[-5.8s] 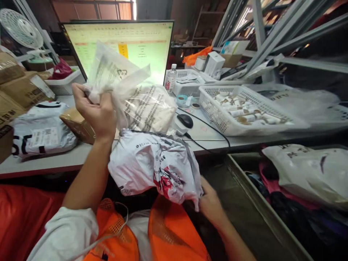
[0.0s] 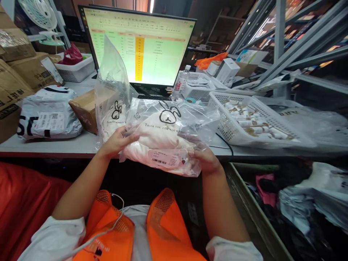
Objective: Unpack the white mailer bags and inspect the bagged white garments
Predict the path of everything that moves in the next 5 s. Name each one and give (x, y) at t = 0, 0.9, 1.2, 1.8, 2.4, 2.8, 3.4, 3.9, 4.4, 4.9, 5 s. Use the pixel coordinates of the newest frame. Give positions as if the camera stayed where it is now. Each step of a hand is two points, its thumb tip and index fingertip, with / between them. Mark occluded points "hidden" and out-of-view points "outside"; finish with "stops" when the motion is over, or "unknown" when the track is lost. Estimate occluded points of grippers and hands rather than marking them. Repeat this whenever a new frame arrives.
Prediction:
clear-bagged white garment with barcode label: (163, 139) (160, 139) (157, 138) (155, 136) (156, 135) (156, 136) (156, 137) (155, 138) (155, 139) (165, 144) (163, 140)
left hand: (141, 135)/(143, 129) (136, 134)/(136, 124) (135, 136)/(133, 121) (135, 134)/(129, 119) (135, 133)/(131, 121) (135, 134)/(132, 123) (135, 137)/(131, 125) (135, 137)/(132, 126) (135, 138)/(132, 125) (130, 152)/(128, 139) (112, 137)/(103, 129)
right hand: (187, 151)/(180, 136) (187, 142)/(186, 130) (181, 143)/(181, 128) (172, 142)/(172, 126) (171, 143)/(172, 129) (171, 142)/(172, 131) (170, 141)/(171, 132) (170, 141)/(169, 132) (169, 141)/(170, 133) (185, 142)/(185, 140) (184, 142)/(184, 139)

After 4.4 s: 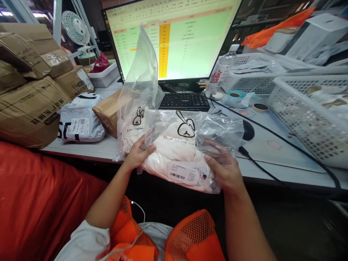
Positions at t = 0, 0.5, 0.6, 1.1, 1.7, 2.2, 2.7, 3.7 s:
clear-bagged white garment with barcode label: (182, 152) (198, 158) (195, 153) (187, 150) (184, 147) stops
left hand: (156, 147)/(153, 131) (148, 166)/(147, 150) (129, 147)/(119, 137) (124, 138)/(120, 137) stops
right hand: (202, 155)/(204, 142) (230, 157)/(230, 154) (228, 157)/(228, 153) (220, 153)/(218, 149) (217, 152)/(215, 149) stops

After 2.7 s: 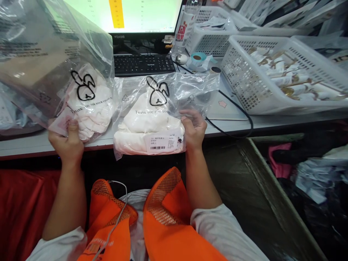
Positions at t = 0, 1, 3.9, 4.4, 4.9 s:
clear-bagged pinkish-white garment: (83, 94) (83, 95) (75, 102) (122, 107) (124, 109)
left hand: (75, 122)/(70, 119) (75, 121)/(70, 118) (35, 127)/(58, 110) (172, 157)/(162, 118) (169, 156)/(157, 122)

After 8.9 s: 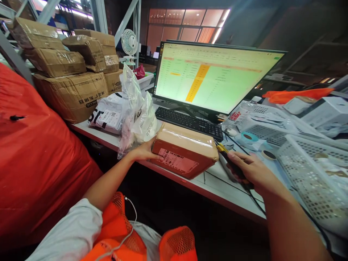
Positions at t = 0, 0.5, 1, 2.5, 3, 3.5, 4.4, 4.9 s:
small brown cardboard box with shipping label: (185, 151) (180, 149) (177, 149) (184, 142) (184, 142) (189, 146) (176, 144) (180, 146)
black and yellow utility knife: (231, 161) (236, 158) (241, 168) (224, 156) (220, 173) (269, 171) (241, 168) (217, 173)
left hand: (163, 161)/(166, 136) (162, 159)/(163, 142) (164, 158)/(162, 140) (188, 150)/(204, 133) (187, 152)/(206, 135) (172, 158)/(172, 121) (168, 144)/(164, 115) (180, 146)/(176, 135)
right hand: (224, 152)/(221, 158) (228, 153)/(223, 158) (231, 160)/(236, 174) (225, 165)/(224, 143) (222, 185)/(221, 159) (260, 174)/(242, 148) (239, 171)/(237, 157) (207, 138)/(204, 130)

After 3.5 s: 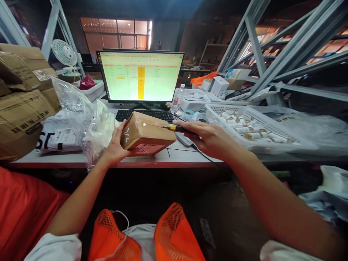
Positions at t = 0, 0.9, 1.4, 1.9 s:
small brown cardboard box with shipping label: (147, 134) (138, 136) (142, 136) (142, 133)
black and yellow utility knife: (181, 129) (184, 136) (171, 146) (171, 146)
left hand: (137, 149)/(125, 119) (130, 139)/(118, 116) (140, 137)/(135, 130) (141, 133)/(136, 131)
right hand: (185, 134)/(173, 122) (185, 139)/(182, 130) (157, 123)/(155, 118) (140, 111)/(145, 117)

